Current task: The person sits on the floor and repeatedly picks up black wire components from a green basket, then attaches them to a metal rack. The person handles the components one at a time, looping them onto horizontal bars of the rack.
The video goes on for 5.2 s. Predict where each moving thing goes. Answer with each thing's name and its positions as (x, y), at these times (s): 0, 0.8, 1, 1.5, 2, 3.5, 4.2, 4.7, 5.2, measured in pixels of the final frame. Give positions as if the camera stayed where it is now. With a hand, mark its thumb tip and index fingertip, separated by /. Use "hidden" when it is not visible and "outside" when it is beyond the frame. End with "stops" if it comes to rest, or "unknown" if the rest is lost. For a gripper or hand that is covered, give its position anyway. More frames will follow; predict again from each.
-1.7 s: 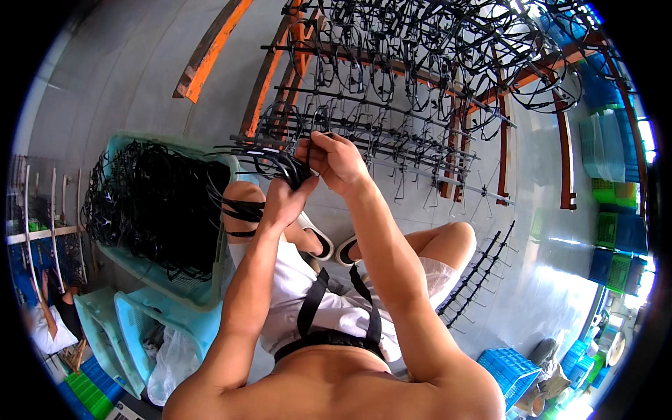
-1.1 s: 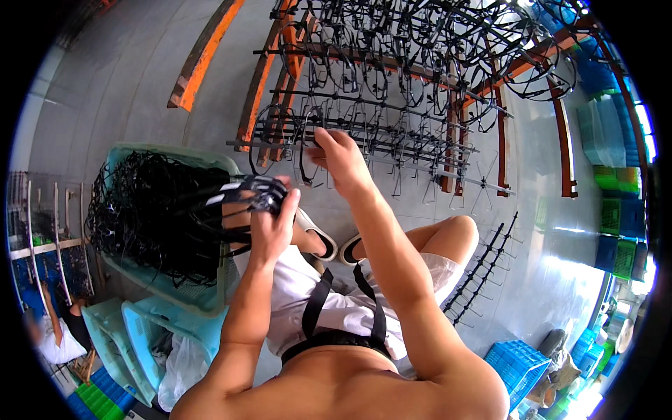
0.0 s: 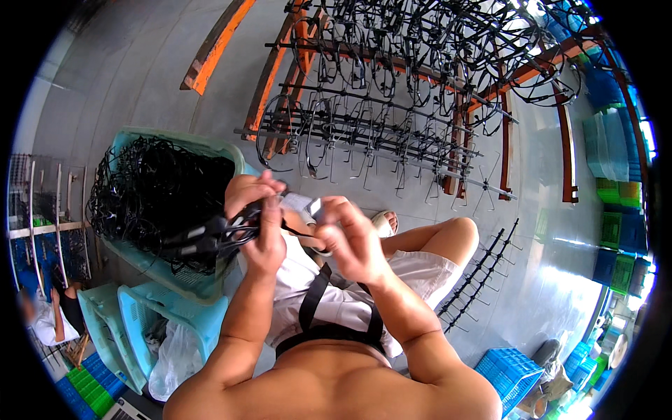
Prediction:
first bunch of black eyeglass frames: (223, 234) (224, 228) (278, 205) (294, 193) (299, 190) (334, 217) (327, 219) (299, 217) (301, 202)
black eyeglass frame: (302, 218) (462, 185) (358, 143) (357, 141) (355, 147) (361, 147) stops
black eyeglass frame: hidden hidden hidden hidden hidden hidden (354, 232) (469, 197) (396, 157)
left hand: (272, 197)/(260, 186) (286, 221)/(292, 200) (335, 200)/(331, 183) (353, 189)/(345, 188) (357, 183)/(351, 178) (314, 205)/(328, 200) (334, 232)/(334, 186) (339, 228)/(329, 204) (353, 183)/(340, 173)
right hand: (314, 235)/(321, 225) (487, 192)/(472, 173) (382, 117)/(375, 119) (359, 128)/(358, 131) (360, 135)/(360, 139) (379, 221)/(373, 200) (366, 228)/(353, 216) (497, 213)/(478, 208) (399, 145)/(398, 147)

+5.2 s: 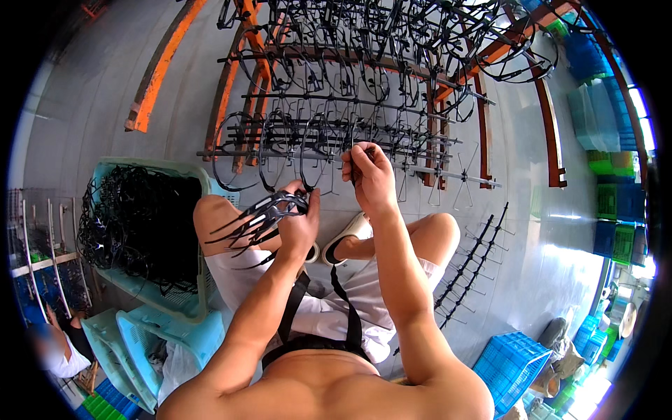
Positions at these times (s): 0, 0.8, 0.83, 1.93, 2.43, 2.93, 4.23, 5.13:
first bunch of black eyeglass frames: (265, 217) (263, 211) (263, 211) (261, 208) (258, 204) (260, 202) (302, 206) (304, 193)
black eyeglass frame: hidden hidden hidden hidden hidden hidden (412, 185) (396, 161)
left hand: (315, 191)/(301, 184) (315, 190)/(306, 193) (315, 190)/(306, 193) (317, 190)/(307, 192) (313, 181)/(302, 184) (315, 184)/(305, 186) (360, 206)/(344, 192) (359, 196)/(351, 198)
right hand: (357, 147)/(356, 149) (360, 145)/(360, 145) (360, 145)/(360, 145) (360, 144)/(360, 146) (358, 161)/(357, 161) (364, 155)/(361, 154) (427, 167)/(421, 163) (398, 154)/(396, 154)

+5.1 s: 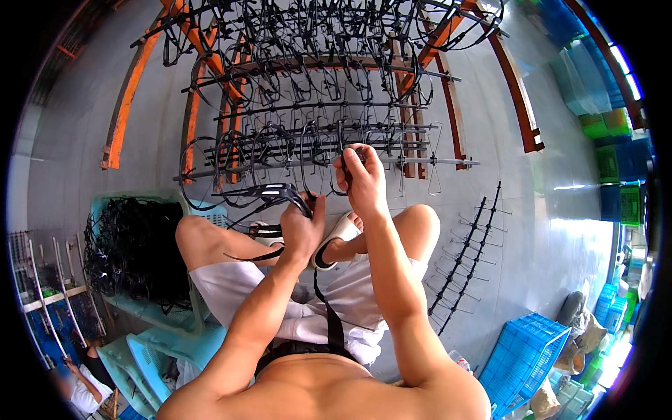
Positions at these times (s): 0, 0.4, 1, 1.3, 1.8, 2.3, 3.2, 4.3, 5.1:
first bunch of black eyeglass frames: (269, 203) (269, 200) (270, 199) (275, 200) (269, 187) (271, 186) (296, 250) (300, 192) (298, 179)
black eyeglass frame: hidden hidden hidden hidden hidden hidden (329, 261) (392, 154) (393, 163)
left hand: (322, 198)/(316, 201) (323, 199)/(316, 202) (322, 198)/(316, 202) (321, 199)/(315, 202) (319, 186)/(312, 191) (319, 187)/(312, 192) (288, 239)/(323, 226) (360, 198)/(347, 195) (359, 182)/(349, 187)
right hand: (350, 150)/(350, 150) (348, 145)/(346, 149) (353, 145)/(354, 146) (350, 150)/(353, 148) (351, 156)/(355, 158) (353, 153)/(357, 158) (343, 250)/(334, 247) (393, 152)/(391, 152) (392, 157)/(391, 162)

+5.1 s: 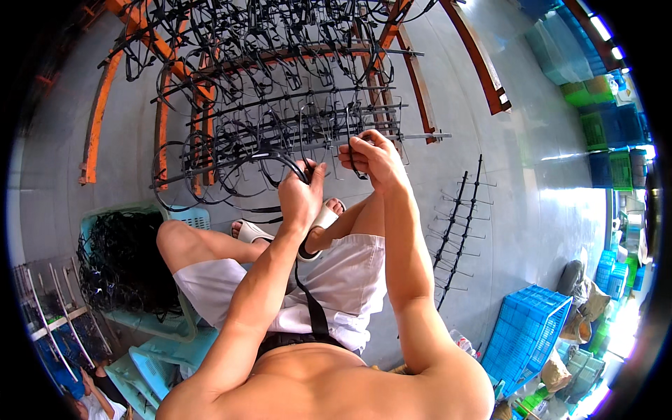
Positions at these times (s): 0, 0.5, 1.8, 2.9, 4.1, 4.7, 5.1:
first bunch of black eyeglass frames: (262, 170) (254, 197) (308, 175) (302, 161) hidden hidden hidden
black eyeglass frame: hidden hidden hidden hidden (302, 198) (384, 258) (388, 323)
left hand: (322, 165)/(315, 172) (303, 187)/(306, 176) (365, 183)/(351, 176) (363, 172)/(354, 175) (352, 214)/(344, 205) (379, 276)/(372, 281) (407, 360)/(399, 357)
right hand: (353, 137)/(354, 142) (356, 145)/(368, 133) (393, 125)/(384, 130) (399, 132)/(391, 145) (401, 95)/(394, 106) (384, 262)/(398, 241) (385, 286)/(376, 284)

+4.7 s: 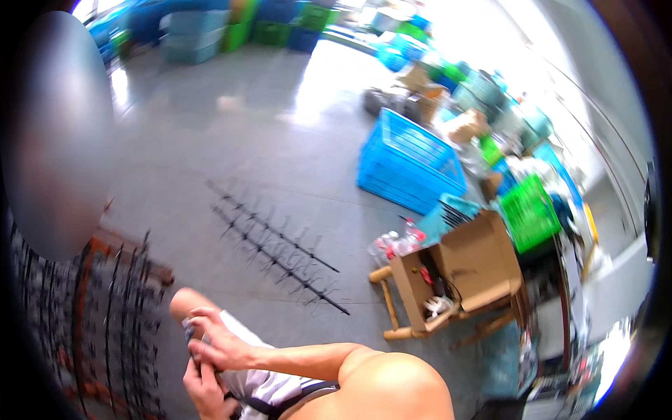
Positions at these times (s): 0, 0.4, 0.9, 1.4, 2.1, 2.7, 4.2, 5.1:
black eyeglass frame: (195, 346) (215, 378) (205, 406) (154, 240) (171, 215) (151, 228) (140, 261) (140, 262)
left hand: (206, 357)/(213, 362) (220, 392)/(237, 389) (172, 408)/(169, 406) (110, 406)/(125, 412) (108, 415)/outside (122, 418)/(126, 417) outside outside
right hand: (196, 349)/(191, 328) (201, 363)/(211, 363) (194, 405)/(207, 411) (181, 243)/(173, 250) (175, 208)/(173, 218) (159, 223)/(159, 227) (134, 248)/(136, 260) (141, 250)/(141, 261)

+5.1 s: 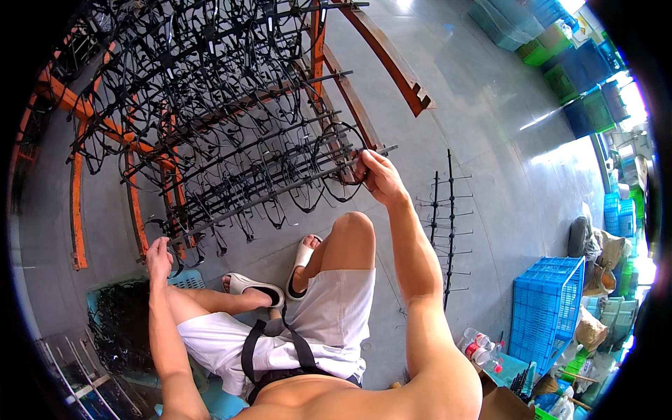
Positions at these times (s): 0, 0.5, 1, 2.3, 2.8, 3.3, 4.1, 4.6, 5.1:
second bunch of black eyeglass frames: hidden hidden hidden (133, 310) (136, 337) (132, 364) (267, 272) (255, 271) (238, 250)
black eyeglass frame: hidden hidden hidden hidden (136, 330) (152, 287) (320, 167) (311, 171) (319, 174)
left hand: (162, 239)/(168, 240) (158, 237)/(166, 239) (164, 236)/(169, 237) (146, 319)/(139, 320) (130, 339)/(131, 329) (135, 345)/(128, 334) (296, 228)/(293, 220) (294, 225)/(292, 220) (290, 210)/(286, 205)
right hand: (368, 149)/(356, 156) (368, 188)/(366, 181) (378, 184)/(375, 173) (143, 310)/(153, 310) (141, 343)/(135, 324) (167, 295)/(166, 298) (334, 156)/(326, 158) (332, 162)/(321, 162) (335, 196)/(330, 187)

